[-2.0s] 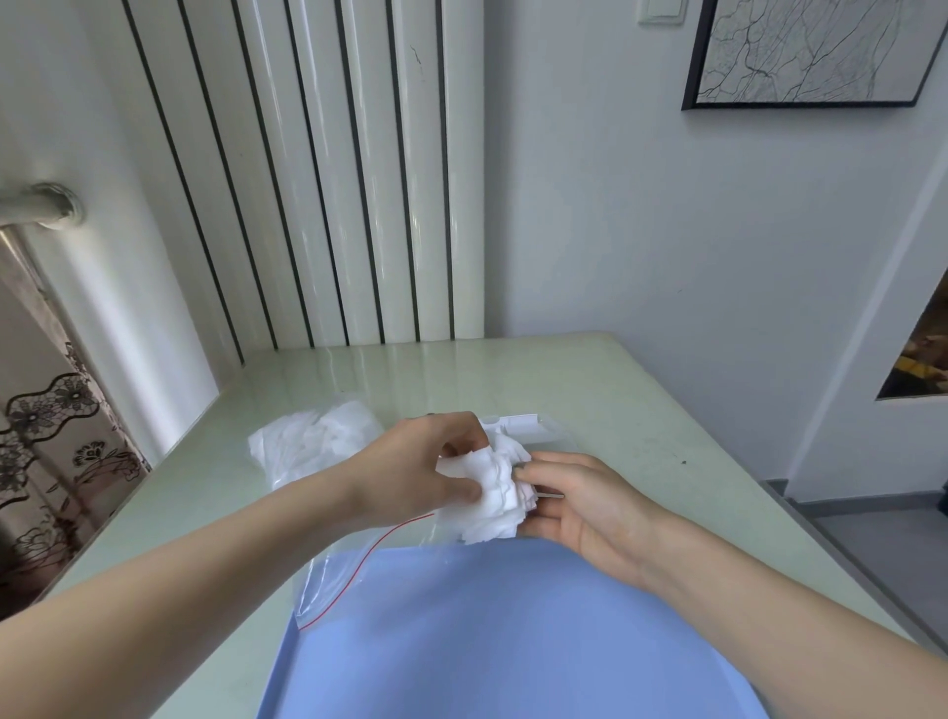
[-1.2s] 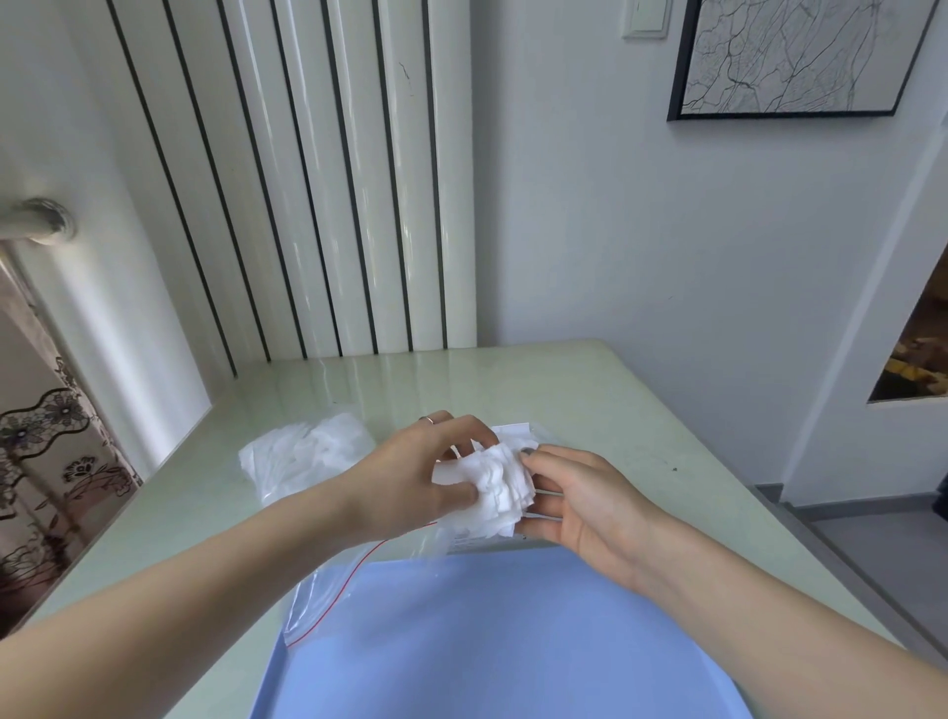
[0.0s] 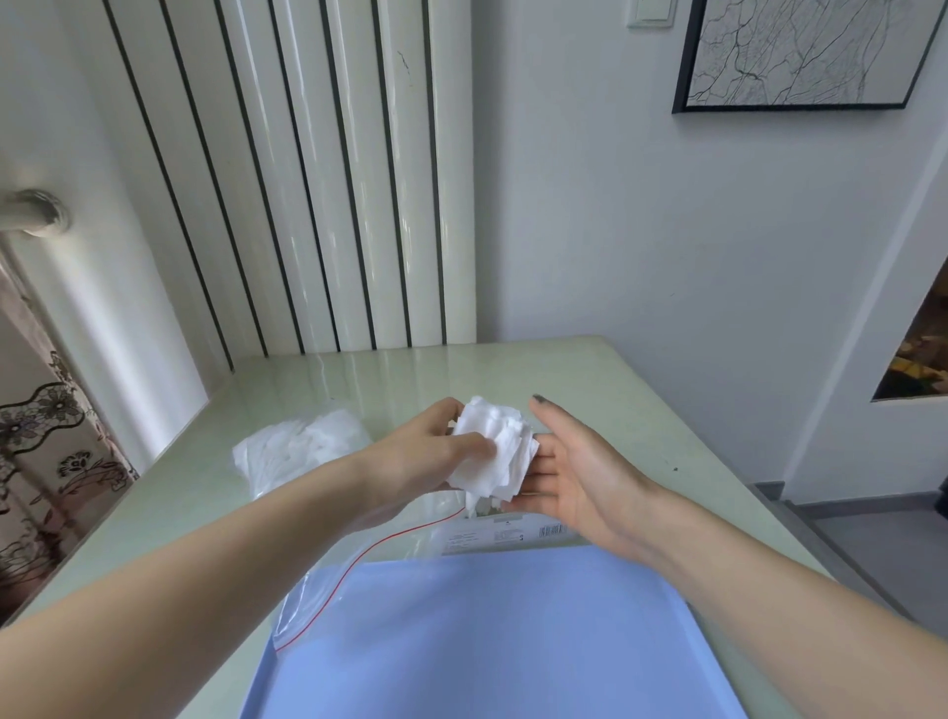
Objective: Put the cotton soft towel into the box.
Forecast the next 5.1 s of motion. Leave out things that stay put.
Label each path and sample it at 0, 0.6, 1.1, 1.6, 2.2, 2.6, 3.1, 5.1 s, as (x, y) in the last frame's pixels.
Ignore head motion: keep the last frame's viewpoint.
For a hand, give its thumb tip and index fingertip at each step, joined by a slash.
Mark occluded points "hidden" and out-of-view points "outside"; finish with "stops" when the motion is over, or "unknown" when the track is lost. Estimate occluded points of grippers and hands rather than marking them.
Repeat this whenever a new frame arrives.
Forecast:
clear zip bag with red seal: (318, 463) (318, 463) (318, 463) (318, 463) (318, 463) (318, 463) (318, 463) (321, 488)
stack of white cotton pads: (492, 451) (515, 419) (540, 444) (499, 470) (505, 470) (508, 467) (504, 474) (514, 472)
left hand: (492, 448)/(491, 433) (518, 417)/(503, 400) (463, 431)/(433, 423) (468, 491)/(435, 447) (491, 477)/(492, 421) (509, 487)/(497, 436) (496, 478)/(496, 434) (272, 483)/(282, 485)
right hand: (527, 405)/(482, 457) (525, 399)/(515, 411) (549, 430)/(556, 433) (506, 458)/(509, 466) (516, 452)/(499, 456) (512, 421)/(495, 443) (499, 406)/(486, 445) (312, 504)/(322, 486)

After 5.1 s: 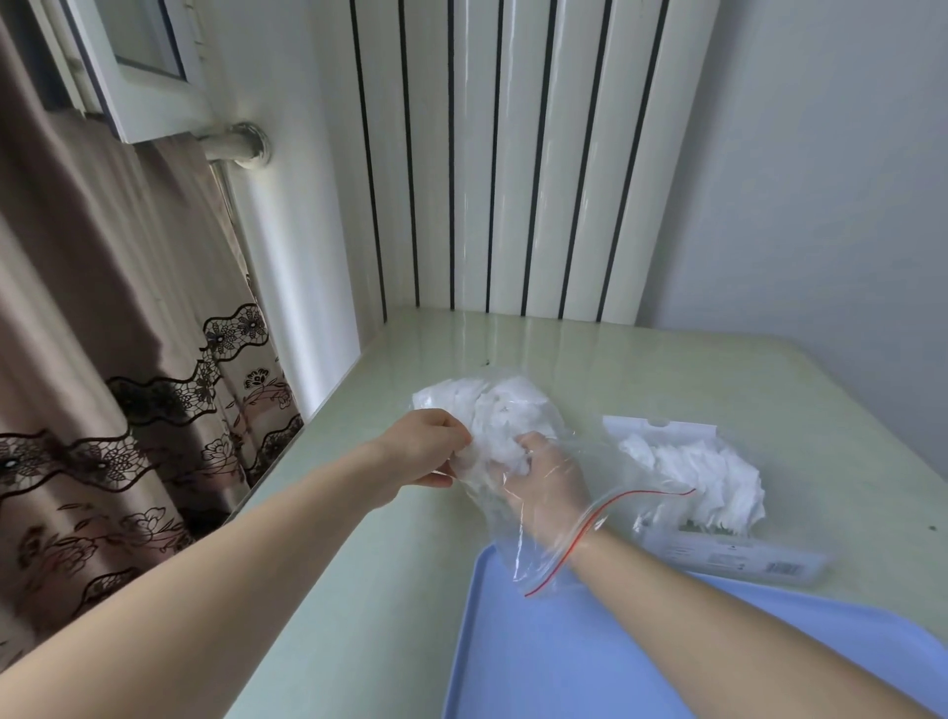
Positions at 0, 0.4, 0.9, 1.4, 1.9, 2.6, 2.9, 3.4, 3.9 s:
clear zip bag with red seal: (511, 457) (520, 459) (550, 515) (540, 431) stops
stack of white cotton pads: (504, 449) (521, 478) (608, 556) (761, 587) (840, 534) (817, 459) (797, 461) (727, 493) (728, 488)
left hand: (461, 440)/(469, 444) (457, 442)/(467, 435) (569, 452)/(615, 420) (764, 650)/(765, 537) (827, 572)/(795, 484) (752, 506)/(760, 454) (733, 496)/(753, 495) (705, 478)/(720, 483) (703, 485)/(709, 456)
right hand: (494, 469)/(500, 453) (532, 473)/(524, 451) (617, 543)/(580, 524) (782, 588)/(709, 554) (835, 490)/(789, 481) (813, 447)/(836, 427) (800, 451)/(839, 425) (725, 473)/(756, 430) (748, 478)/(759, 442)

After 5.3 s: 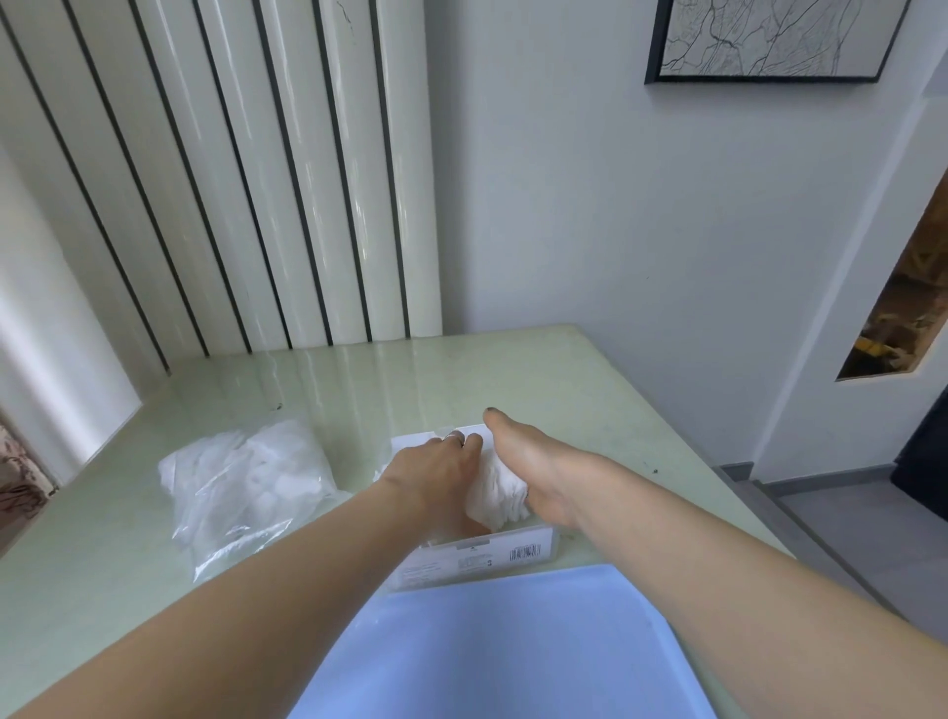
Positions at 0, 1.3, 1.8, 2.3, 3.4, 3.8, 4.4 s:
clear zip bag with red seal: (270, 507) (270, 507) (270, 528) (264, 518) (265, 531) (285, 521) (255, 502)
stack of white cotton pads: hidden hidden hidden hidden (232, 526) (278, 630) (470, 511)
left hand: (492, 522)/(477, 441) (472, 482)/(461, 419) (190, 480)/(170, 469) (166, 508)/(174, 517) (164, 511)/(178, 514) (160, 505)/(165, 502) (477, 575)/(458, 465)
right hand: (486, 416)/(489, 444) (499, 373)/(509, 414) (328, 637)/(298, 651) (265, 556)/(244, 514) (244, 526)/(238, 500) (297, 609)/(265, 599) (480, 495)/(454, 490)

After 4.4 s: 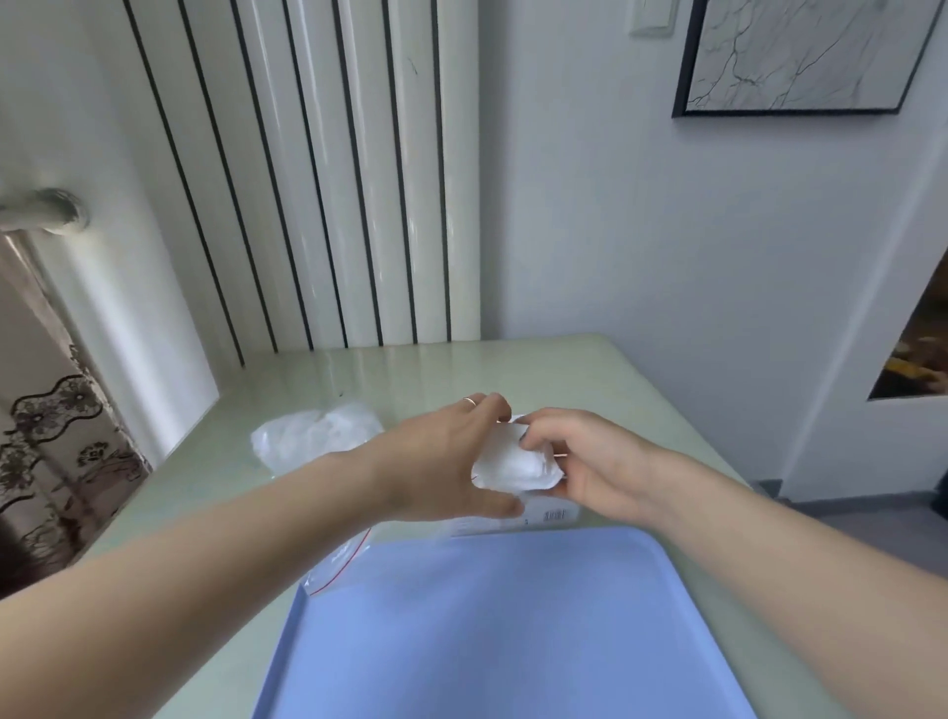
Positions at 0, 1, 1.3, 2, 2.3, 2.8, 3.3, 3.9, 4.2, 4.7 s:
stack of white cotton pads: (515, 461) (556, 429) (592, 408) (579, 408) (565, 422) (529, 448) (523, 456) (536, 461) (553, 462) (554, 456)
left hand: (522, 504)/(507, 426) (564, 464)/(535, 406) (535, 479)/(561, 433) (563, 463)/(543, 450) (539, 465)/(531, 446) (533, 471)/(525, 442) (530, 472)/(519, 445) (539, 479)/(526, 444) (555, 481)/(536, 435) (565, 470)/(535, 430)
right hand: (524, 447)/(501, 449) (566, 427)/(551, 424) (603, 401)/(601, 388) (588, 401)/(594, 385) (566, 414)/(574, 395) (538, 443)/(545, 417) (538, 446)/(533, 431) (546, 435)/(545, 433) (562, 424)/(551, 419) (578, 417)/(559, 411)

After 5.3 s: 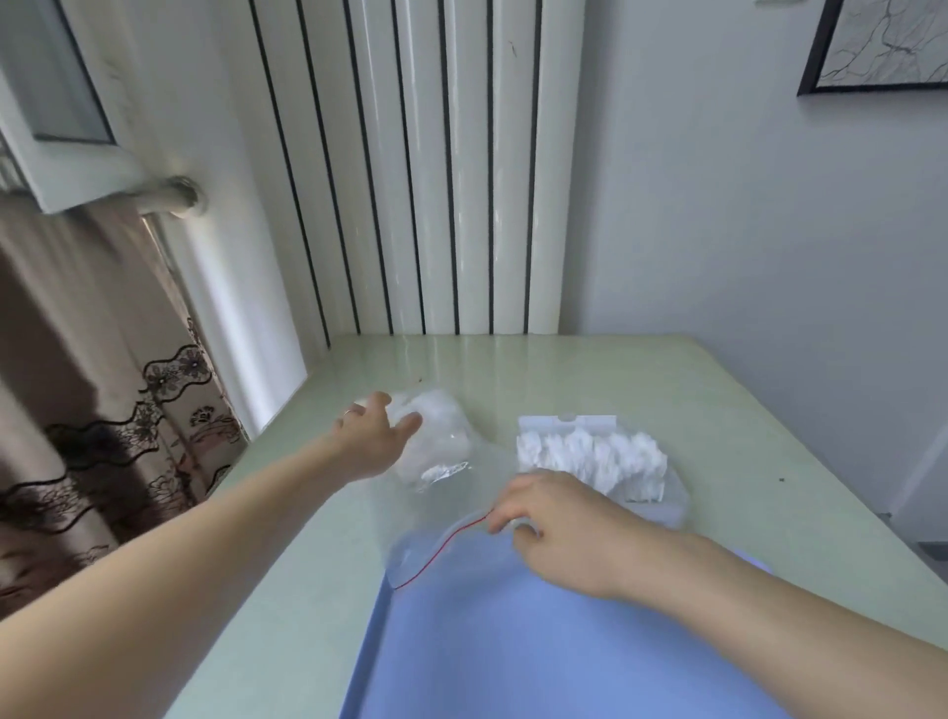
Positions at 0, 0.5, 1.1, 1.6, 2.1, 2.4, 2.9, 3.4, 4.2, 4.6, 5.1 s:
clear zip bag with red seal: (437, 474) (428, 477) (434, 458) (437, 458) (434, 474) (422, 474) (412, 463) (367, 443) stops
stack of white cotton pads: hidden hidden hidden (425, 427) (428, 447) (425, 461) (520, 467) (544, 425) (539, 419) (538, 416) (545, 408)
left hand: (416, 413)/(388, 399) (378, 461)/(372, 440) (396, 443)/(382, 430) (396, 442)/(381, 435) (375, 436)/(383, 450) (347, 432)/(366, 443) (322, 430)/(316, 413) (537, 433)/(518, 408) (534, 426)/(527, 382) (529, 431)/(527, 380) (530, 418)/(523, 399)
right hand: (519, 519)/(483, 529) (482, 540)/(439, 495) (431, 420)/(440, 381) (422, 418)/(444, 410) (455, 446)/(459, 422) (450, 463)/(438, 434) (534, 466)/(517, 467) (557, 436)/(530, 416) (560, 409)/(526, 412) (566, 402)/(527, 410) (580, 398)/(553, 408)

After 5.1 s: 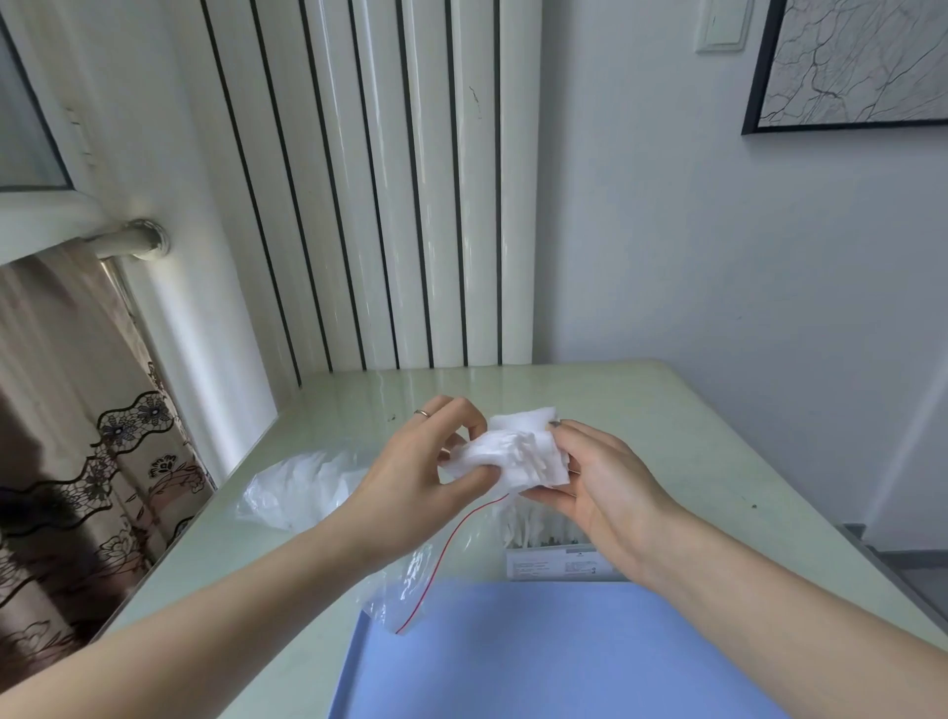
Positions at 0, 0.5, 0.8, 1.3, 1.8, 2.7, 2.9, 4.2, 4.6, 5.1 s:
stack of white cotton pads: (511, 452) (513, 450) (523, 460) (524, 472) (531, 442) (521, 452) (518, 449) (533, 435) (530, 443) (570, 452)
left hand: (496, 465)/(487, 445) (507, 465)/(502, 442) (509, 474)/(531, 442) (518, 479)/(536, 458) (501, 480)/(490, 427) (522, 458)/(522, 421) (517, 454)/(516, 435) (540, 433)/(544, 421) (540, 443)/(525, 425) (573, 474)/(544, 433)
right hand: (547, 440)/(520, 451) (541, 427)/(499, 431) (540, 434)/(502, 445) (534, 441)/(498, 449) (584, 410)/(558, 416) (562, 427)/(527, 440) (558, 436)/(531, 442) (559, 432)/(533, 424) (563, 404)/(527, 425) (569, 434)/(580, 436)

